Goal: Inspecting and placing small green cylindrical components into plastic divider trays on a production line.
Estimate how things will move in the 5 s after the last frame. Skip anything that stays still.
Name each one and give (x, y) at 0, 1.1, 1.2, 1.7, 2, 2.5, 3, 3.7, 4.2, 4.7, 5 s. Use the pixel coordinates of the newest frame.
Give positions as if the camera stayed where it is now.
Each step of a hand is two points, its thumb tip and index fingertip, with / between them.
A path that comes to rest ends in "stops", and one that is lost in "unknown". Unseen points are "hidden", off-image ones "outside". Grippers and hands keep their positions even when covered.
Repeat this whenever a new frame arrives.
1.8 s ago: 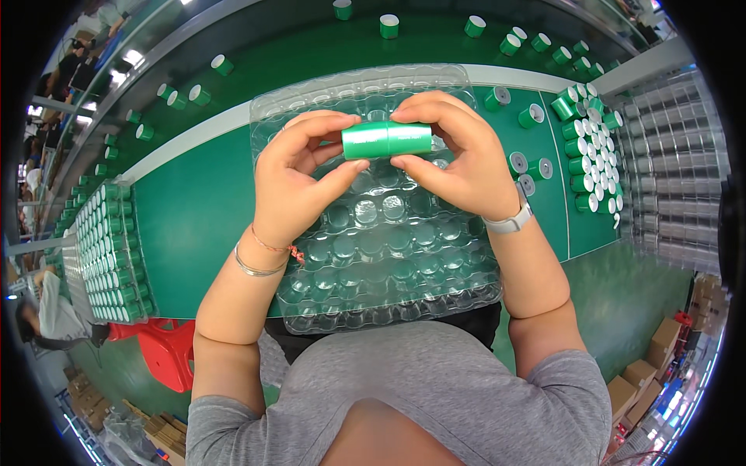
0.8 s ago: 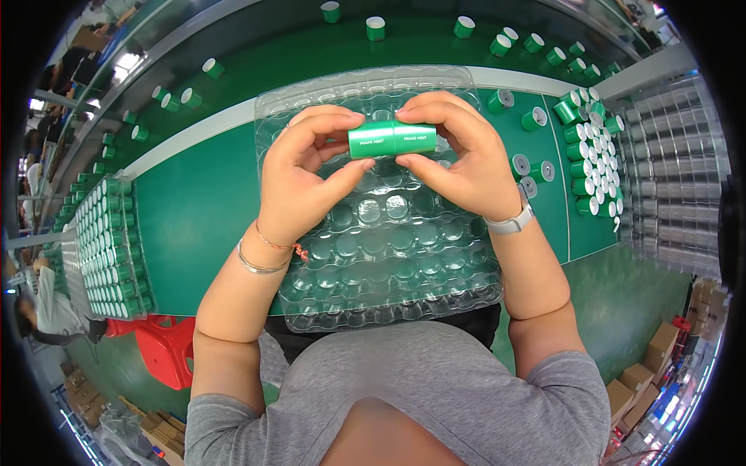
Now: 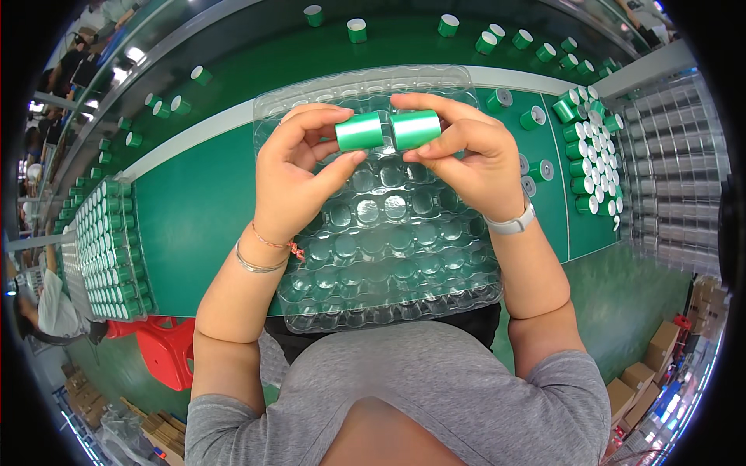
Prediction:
green cylindrical component: (360, 132) (346, 170) (352, 171) (359, 179) hidden hidden hidden hidden (347, 165) (350, 131) (354, 132)
green cylindrical component: (416, 129) (426, 126) (405, 132) (394, 165) (393, 169) (397, 173) (394, 172) (400, 173) (392, 154) (400, 135) (401, 134)
left hand: (357, 158)/(348, 112) (362, 172)/(369, 167) (379, 181)/(372, 169) (395, 193)/(382, 172) (389, 198)/(383, 174) (394, 201)/(382, 177) (394, 198)/(383, 177) (395, 198)/(384, 177) (373, 175)/(369, 155) (356, 153)/(346, 104) (358, 152)/(357, 103)
right hand: (416, 151)/(430, 154) (442, 110)/(408, 90) (433, 122)/(392, 101) (408, 149)/(374, 136) (417, 145)/(376, 138) (414, 157)/(374, 143) (412, 157)/(374, 143) (418, 158)/(378, 142) (409, 168)/(380, 114) (405, 155)/(394, 113) (403, 158)/(399, 114)

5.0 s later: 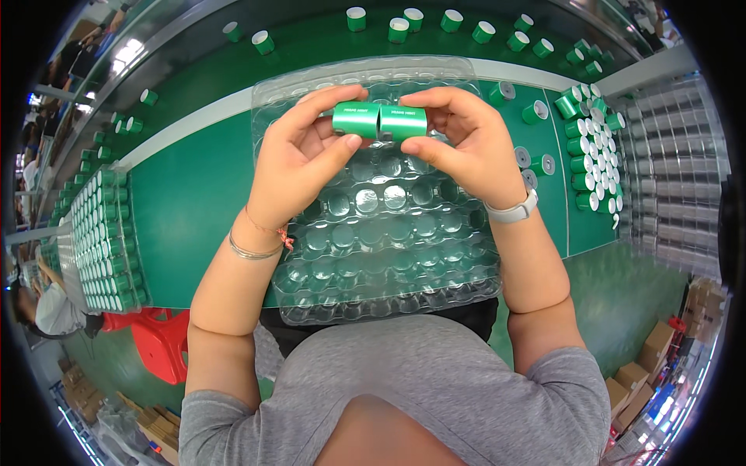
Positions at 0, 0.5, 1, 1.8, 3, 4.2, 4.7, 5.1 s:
green cylindrical component: (356, 119) (363, 130) (356, 114) (275, 80) (265, 93) stops
green cylindrical component: (403, 122) (402, 132) (401, 116) (367, 91) (264, 113) (262, 119) stops
green cylindrical component: (518, 41) (518, 41) (518, 41) (518, 41) (518, 41) (518, 41) (394, 5) (308, 150)
green cylindrical component: (543, 48) (543, 48) (543, 48) (543, 48) (543, 48) (488, 32) (419, 6) (346, 184)
left hand: (360, 139)/(360, 89) (351, 107)/(354, 131) (349, 119)/(348, 88) (262, 83)/(251, 56) (198, 95)/(217, 72) (233, 93)/(237, 80) (258, 103)/(244, 79) (344, 163)/(333, 118)
right hand: (406, 147)/(402, 102) (411, 102)/(410, 132) (404, 129)/(402, 101) (374, 111)/(355, 72) (277, 122)/(258, 100) (479, 40)/(471, 20) (401, 19)/(411, 6) (362, 118)/(354, 126)

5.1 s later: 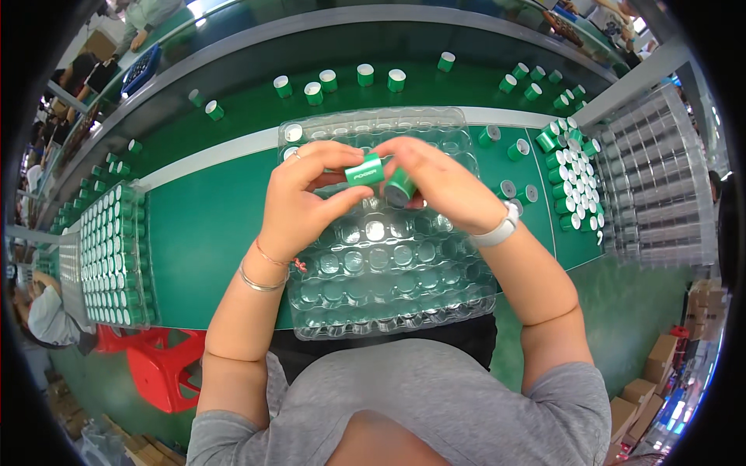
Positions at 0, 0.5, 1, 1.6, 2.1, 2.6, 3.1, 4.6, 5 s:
green cylindrical component: (365, 171) (366, 179) (365, 179) (368, 184) (368, 183) (372, 186) (381, 178) (352, 159) (352, 165)
green cylindrical component: (400, 188) (399, 177) (408, 171) (404, 180) (403, 180) (404, 184) (407, 177) (416, 166) (405, 165)
left hand: (366, 195)/(360, 157) (363, 203)/(360, 164) (363, 205)/(363, 165) (363, 209)/(366, 170) (364, 208)/(364, 170) (367, 201)/(362, 170) (374, 150)/(368, 175) (330, 150)/(350, 130) (366, 173)/(363, 142)
right hand: (383, 158)/(373, 165) (399, 197)/(386, 160) (405, 192)/(398, 160) (400, 202)/(395, 141) (399, 204)/(392, 141) (402, 196)/(389, 154) (403, 154)/(389, 168) (403, 178)/(401, 144) (406, 172)/(391, 146)

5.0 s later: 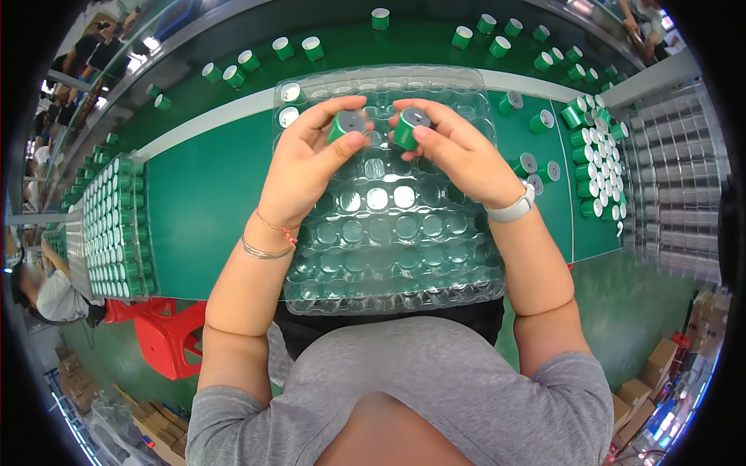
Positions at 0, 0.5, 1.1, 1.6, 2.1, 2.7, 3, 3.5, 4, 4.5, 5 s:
green cylindrical component: (345, 127) (372, 140) (373, 140) (374, 135) (266, 78) (299, 78) (291, 174) (282, 174) stops
green cylindrical component: (410, 128) (406, 138) (406, 137) (413, 133) (327, 139) (287, 146) stops
green cylindrical component: (571, 116) (571, 116) (571, 116) (571, 116) (571, 116) (571, 116) (571, 116) (571, 116) (571, 116) (564, 109) (557, 103)
left hand: (364, 136)/(364, 102) (373, 162)/(372, 117) (380, 165)/(372, 121) (380, 156)/(364, 112) (248, 90)/(249, 76) (284, 96)/(277, 66) (226, 99)/(235, 64) (302, 95)/(310, 74) (554, 122)/(568, 112) (551, 108)/(557, 102) (547, 106)/(555, 96)
right hand: (412, 136)/(397, 107) (399, 163)/(399, 119) (398, 163)/(401, 122) (401, 157)/(401, 119) (323, 144)/(315, 110) (285, 98)/(297, 71) (296, 188)/(280, 155) (357, 201)/(361, 151) (581, 207)/(606, 206) (580, 204)/(600, 201) (582, 197)/(600, 188)

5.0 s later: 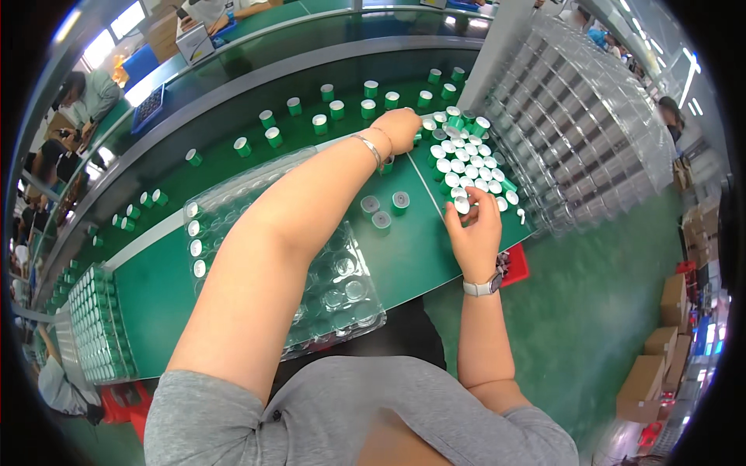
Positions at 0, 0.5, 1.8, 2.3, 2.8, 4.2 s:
green cylindrical component: (417, 135) (315, 150) (232, 240) (233, 241) (238, 228) (238, 237)
green cylindrical component: (462, 206) (373, 176) (254, 229) (255, 229) (262, 222) (257, 229)
left hand: (408, 143)/(413, 130) (316, 165)/(322, 129) (239, 256)/(226, 225) (237, 257)/(225, 226) (228, 209)/(235, 231) (250, 252)/(225, 206)
right hand: (449, 207)/(465, 190) (375, 188)/(379, 162) (264, 243)/(246, 214) (263, 241)/(249, 216) (259, 202)/(269, 219) (268, 239)/(245, 217)

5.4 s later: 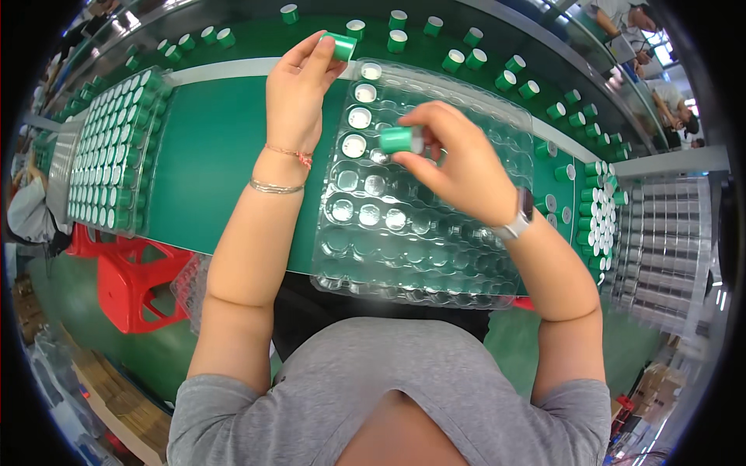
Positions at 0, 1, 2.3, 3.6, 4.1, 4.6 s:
green cylindrical component: (339, 47) (344, 208) (357, 209) stops
green cylindrical component: (401, 140) (352, 176) (352, 176) hidden hidden hidden
green cylindrical component: (453, 61) (453, 61) (407, 47) (423, 145) (426, 148) (428, 158)
green cylindrical component: (529, 90) (529, 90) (528, 90) (477, 166) stops
left hand: (331, 41)/(331, 35) (334, 220)/(348, 188) (414, 56)/(403, 43) (429, 163)/(427, 121) (434, 171)/(430, 126) (436, 179)/(435, 134)
right hand: (405, 155)/(404, 120) (410, 188)/(401, 158) (522, 89)/(532, 72) (469, 189)/(470, 146) (468, 186)/(480, 148) (467, 187)/(474, 159)

